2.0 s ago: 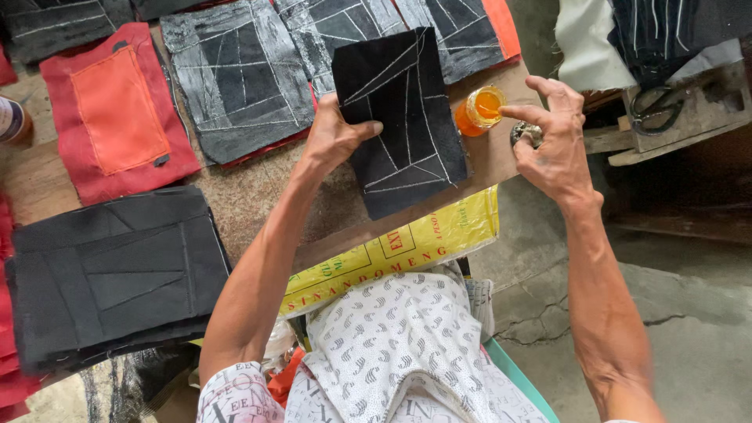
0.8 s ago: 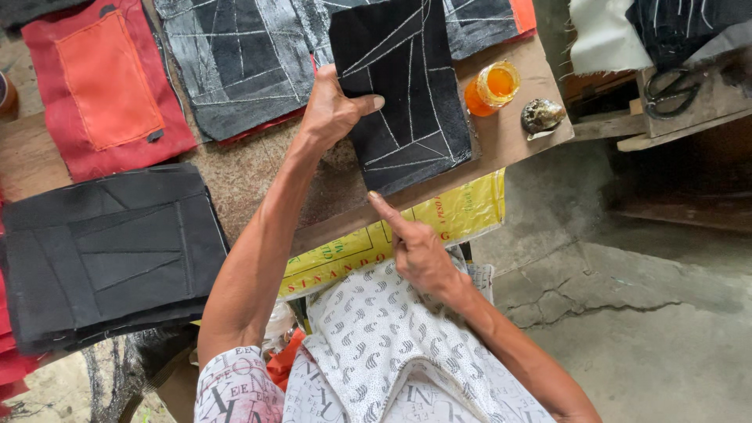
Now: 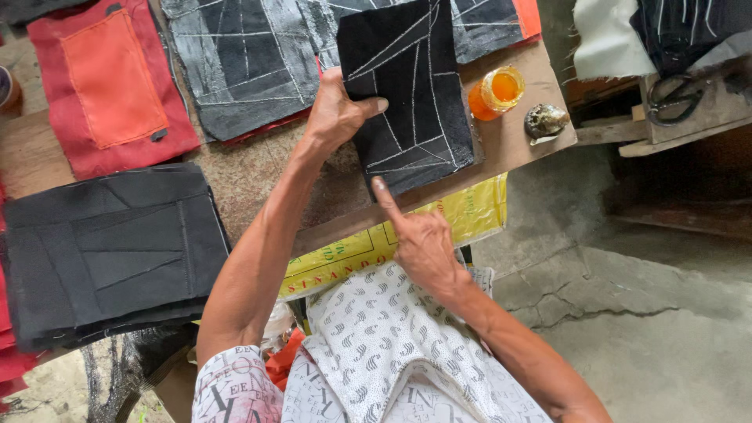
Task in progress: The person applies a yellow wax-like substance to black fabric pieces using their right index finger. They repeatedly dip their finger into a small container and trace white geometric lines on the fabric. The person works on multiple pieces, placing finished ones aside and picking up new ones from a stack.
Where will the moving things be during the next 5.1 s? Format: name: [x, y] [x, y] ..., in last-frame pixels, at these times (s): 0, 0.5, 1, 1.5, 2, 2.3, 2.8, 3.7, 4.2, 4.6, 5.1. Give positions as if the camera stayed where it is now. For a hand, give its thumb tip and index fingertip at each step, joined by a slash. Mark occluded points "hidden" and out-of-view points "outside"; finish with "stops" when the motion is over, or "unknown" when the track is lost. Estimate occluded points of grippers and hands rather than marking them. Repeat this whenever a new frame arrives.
black fabric panel with white stitching: [407, 96] [406, 93] [402, 96] [405, 94] [403, 96] [404, 95] [402, 95] [405, 89] [384, 93] [358, 98] [383, 132]
left hand: [387, 103]/[388, 83] [388, 99]/[388, 75] [379, 94]/[374, 90] [385, 93]/[382, 75] [383, 100]/[382, 82] [383, 100]/[383, 79] [381, 99]/[380, 75] [385, 80]/[364, 74] [355, 59]/[351, 5] [289, 93]/[320, 36] [331, 164]/[319, 113]
right hand: [409, 234]/[376, 179] [437, 216]/[405, 183] [548, 113]/[515, 93] [553, 122]/[520, 94] [477, 204]/[478, 138] [471, 204]/[471, 135] [420, 233]/[401, 170] [409, 242]/[381, 185] [547, 119]/[515, 83] [541, 109]/[505, 88] [540, 122]/[517, 80]

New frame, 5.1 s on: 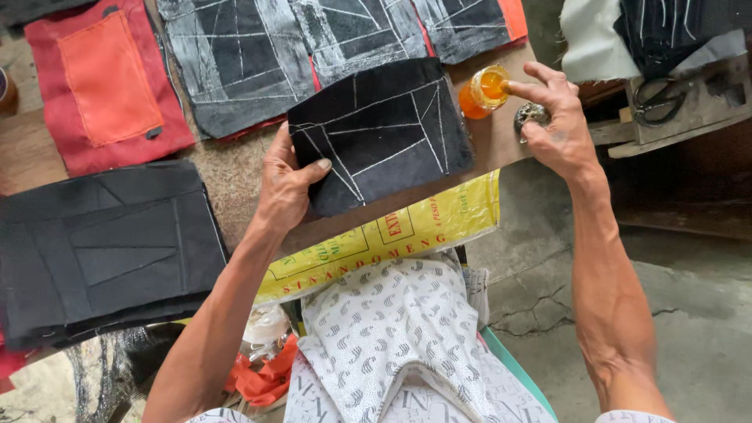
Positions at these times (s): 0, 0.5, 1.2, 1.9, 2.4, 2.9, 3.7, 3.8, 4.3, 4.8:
left hand: [329, 166]/[317, 116] [333, 167]/[299, 103] [329, 165]/[313, 120] [310, 148]/[262, 83] [313, 150]/[271, 85] [312, 152]/[273, 88] [315, 152]/[279, 90] [314, 151]/[278, 89] [316, 150]/[280, 87] [339, 125]/[323, 78]
right hand: [531, 126]/[508, 86] [556, 158]/[541, 135] [439, 229]/[446, 161] [446, 212]/[454, 150] [359, 258]/[327, 199] [449, 207]/[454, 142] [369, 252]/[327, 202] [365, 252]/[330, 200] [371, 258]/[322, 215] [478, 220]/[464, 158]

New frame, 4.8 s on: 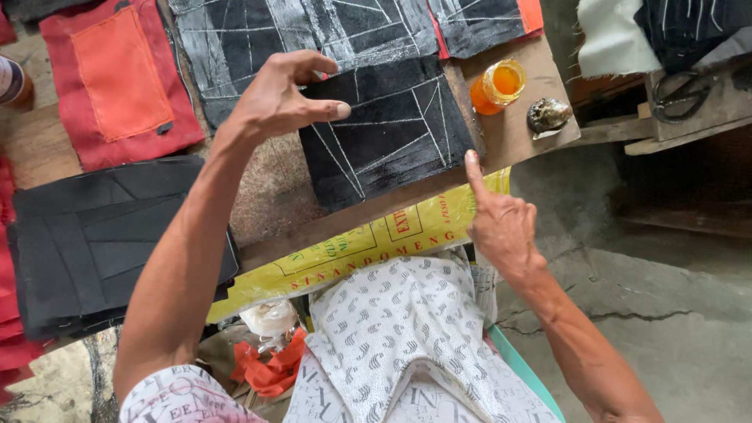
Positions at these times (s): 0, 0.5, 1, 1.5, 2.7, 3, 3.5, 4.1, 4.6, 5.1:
black fabric panel with white stitching: [388, 133] [389, 126] [373, 133] [395, 88] [400, 94] [400, 94] [397, 97] [399, 92] [398, 92] [373, 68]
left hand: [346, 112]/[331, 64] [371, 102]/[365, 62] [349, 121]/[396, 90] [376, 119]/[367, 71] [376, 119]/[361, 63] [375, 118]/[361, 64] [374, 120]/[355, 67] [371, 39]/[357, 18] [400, 60]/[390, 20] [329, 52]/[310, 33]
right hand: [485, 213]/[474, 149] [519, 162]/[492, 133] [545, 107]/[514, 87] [548, 110]/[521, 68] [446, 223]/[454, 152] [413, 243]/[394, 178] [436, 214]/[431, 150] [412, 225]/[376, 173] [488, 203]/[468, 154] [555, 111]/[526, 89]

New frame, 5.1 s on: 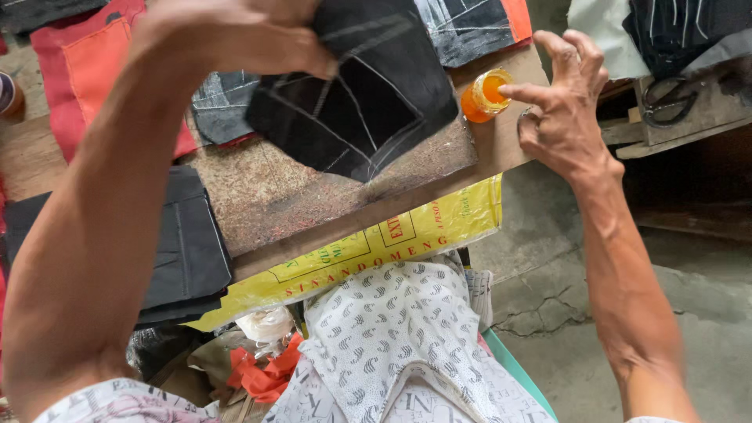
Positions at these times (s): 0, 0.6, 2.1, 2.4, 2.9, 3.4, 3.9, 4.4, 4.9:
black fabric panel with white stitching: [355, 85] [366, 123] [379, 140] stops
left hand: [309, 71]/[291, 52] [328, 151]/[320, 131] [335, 151]/[321, 117] [332, 152]/[320, 121] [332, 155]/[320, 120] [332, 153]/[320, 116] [331, 152]/[319, 118] [333, 153]/[316, 119] [332, 140]/[312, 113]
right hand: [536, 120]/[507, 100] [540, 110]/[511, 80] [383, 253]/[363, 202] [448, 220]/[447, 158] [430, 215]/[423, 157] [373, 247]/[336, 199] [384, 246]/[339, 202] [481, 204]/[461, 152] [459, 218]/[435, 171]

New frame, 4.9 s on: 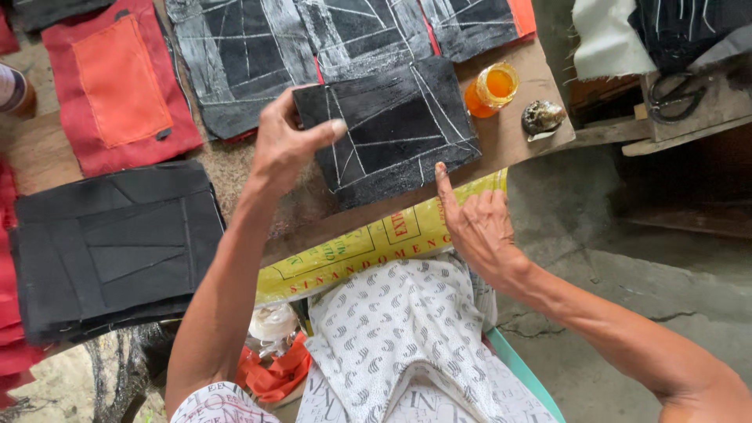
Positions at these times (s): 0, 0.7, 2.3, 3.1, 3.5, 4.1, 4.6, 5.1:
black fabric panel with white stitching: [387, 132] [402, 126] outside outside outside hidden hidden hidden
black fabric panel with white stitching: [121, 247] [121, 247] [121, 247] [121, 247] [121, 247] [121, 247] [121, 247] [322, 139]
left hand: [344, 130]/[325, 102] [394, 110]/[387, 88] outside outside outside [238, 241]/[148, 202] [141, 253]/[69, 200] [26, 261]/[70, 66]
right hand: [467, 214]/[445, 165] [448, 227]/[424, 169] [265, 131]/[242, 94] [265, 124]/[241, 94] [263, 136]/[234, 103] [285, 190]/[247, 130] [288, 185]/[263, 117] [329, 186]/outside

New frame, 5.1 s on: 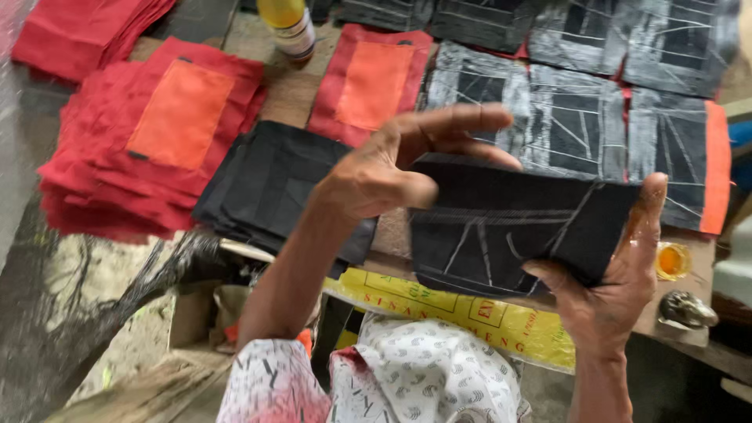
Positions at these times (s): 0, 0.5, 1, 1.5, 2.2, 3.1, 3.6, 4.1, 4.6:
black fabric panel with white stitching: [519, 226] [537, 230] [534, 229] [542, 223] stops
left hand: [421, 200]/[490, 120] [532, 234]/[543, 222] [543, 243]/[559, 219] [548, 240]/[561, 222] [548, 235]/[564, 215] stops
right hand: [530, 264]/[667, 187] [713, 297]/[733, 265] [682, 324]/[661, 285] [699, 331]/[688, 288] [568, 358]/[608, 307] [561, 349]/[596, 299] [514, 327]/[520, 278] [550, 331]/[568, 282] [509, 322]/[515, 266]

